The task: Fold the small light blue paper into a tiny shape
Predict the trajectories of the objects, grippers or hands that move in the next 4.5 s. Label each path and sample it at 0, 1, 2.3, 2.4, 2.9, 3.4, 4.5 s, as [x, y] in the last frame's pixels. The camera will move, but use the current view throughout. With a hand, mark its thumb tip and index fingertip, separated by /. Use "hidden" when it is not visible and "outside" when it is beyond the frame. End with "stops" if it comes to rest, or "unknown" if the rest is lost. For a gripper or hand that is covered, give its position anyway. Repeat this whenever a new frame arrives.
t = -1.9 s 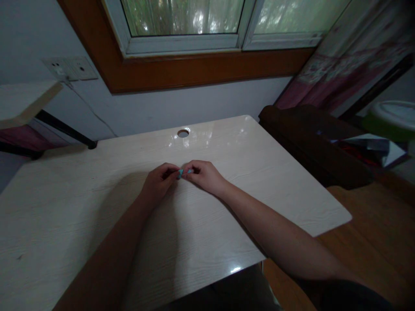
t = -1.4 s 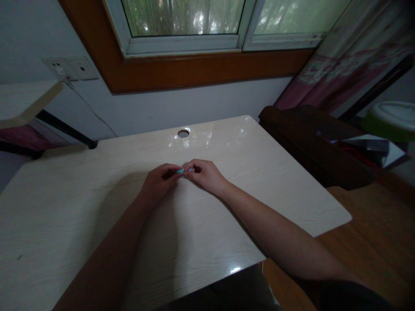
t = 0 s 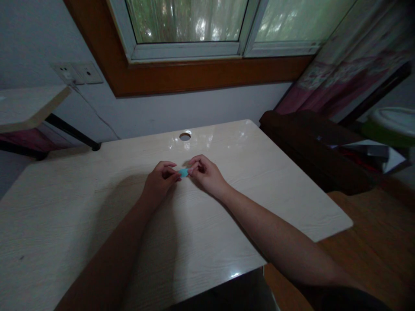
left hand: [182, 174]/[175, 167] [181, 175]/[180, 171] [179, 173]/[175, 170] [179, 174]/[175, 167] [179, 175]/[177, 173] [179, 178]/[179, 176] [178, 176]/[176, 171]
right hand: [190, 171]/[190, 165] [190, 168]/[189, 163] [183, 177]/[183, 175] [185, 175]/[184, 173] [184, 175]/[184, 173] [187, 177]/[185, 175] [184, 176]/[185, 172]

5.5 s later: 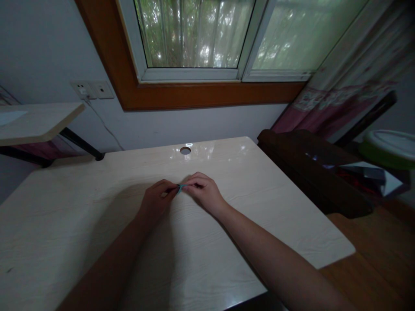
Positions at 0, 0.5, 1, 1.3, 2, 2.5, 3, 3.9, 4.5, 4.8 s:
right hand: [183, 188]/[182, 187] [185, 184]/[185, 186] [186, 183]/[187, 186] [185, 184]/[185, 188] [187, 182]/[186, 185] [190, 181]/[188, 185] [189, 183]/[187, 187] [188, 184]/[186, 188] stops

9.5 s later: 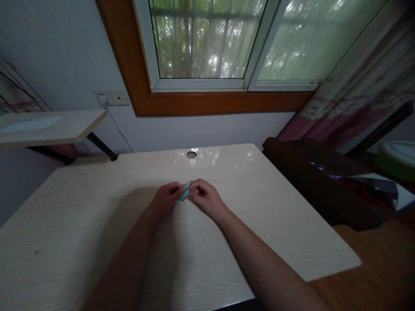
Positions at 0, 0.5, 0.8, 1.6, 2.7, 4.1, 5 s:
small light blue folded paper: [185, 192] [188, 186] stops
left hand: [185, 190]/[184, 196] [185, 191]/[186, 182] [185, 190]/[183, 186] [186, 191]/[185, 190] [187, 189]/[181, 186] [192, 196]/[187, 184] [189, 192]/[186, 183]

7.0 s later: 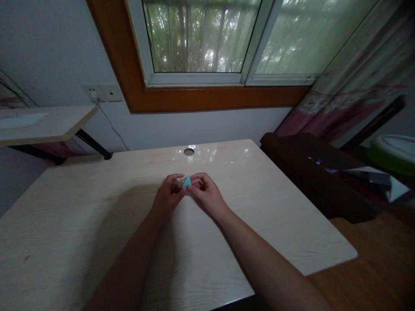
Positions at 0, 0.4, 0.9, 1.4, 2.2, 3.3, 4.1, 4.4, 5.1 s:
right hand: [189, 188]/[192, 180] [192, 185]/[196, 178] [190, 185]/[194, 174] [192, 184]/[197, 174] [191, 184]/[195, 175] [192, 184]/[195, 175] [190, 186]/[194, 176] [192, 183]/[197, 175] [193, 181]/[200, 174]

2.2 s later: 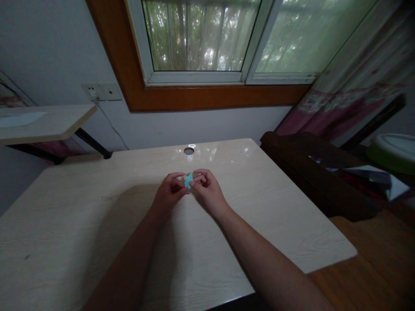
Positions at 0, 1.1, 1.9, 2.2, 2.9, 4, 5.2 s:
small light blue folded paper: [189, 181] [188, 182] [186, 181] [189, 180] [190, 179] [189, 181] [184, 190]
left hand: [189, 189]/[184, 176] [190, 189]/[185, 175] [188, 188]/[182, 174] [188, 188]/[182, 173] [188, 189]/[183, 173] [189, 189]/[186, 191] [185, 183]/[183, 184]

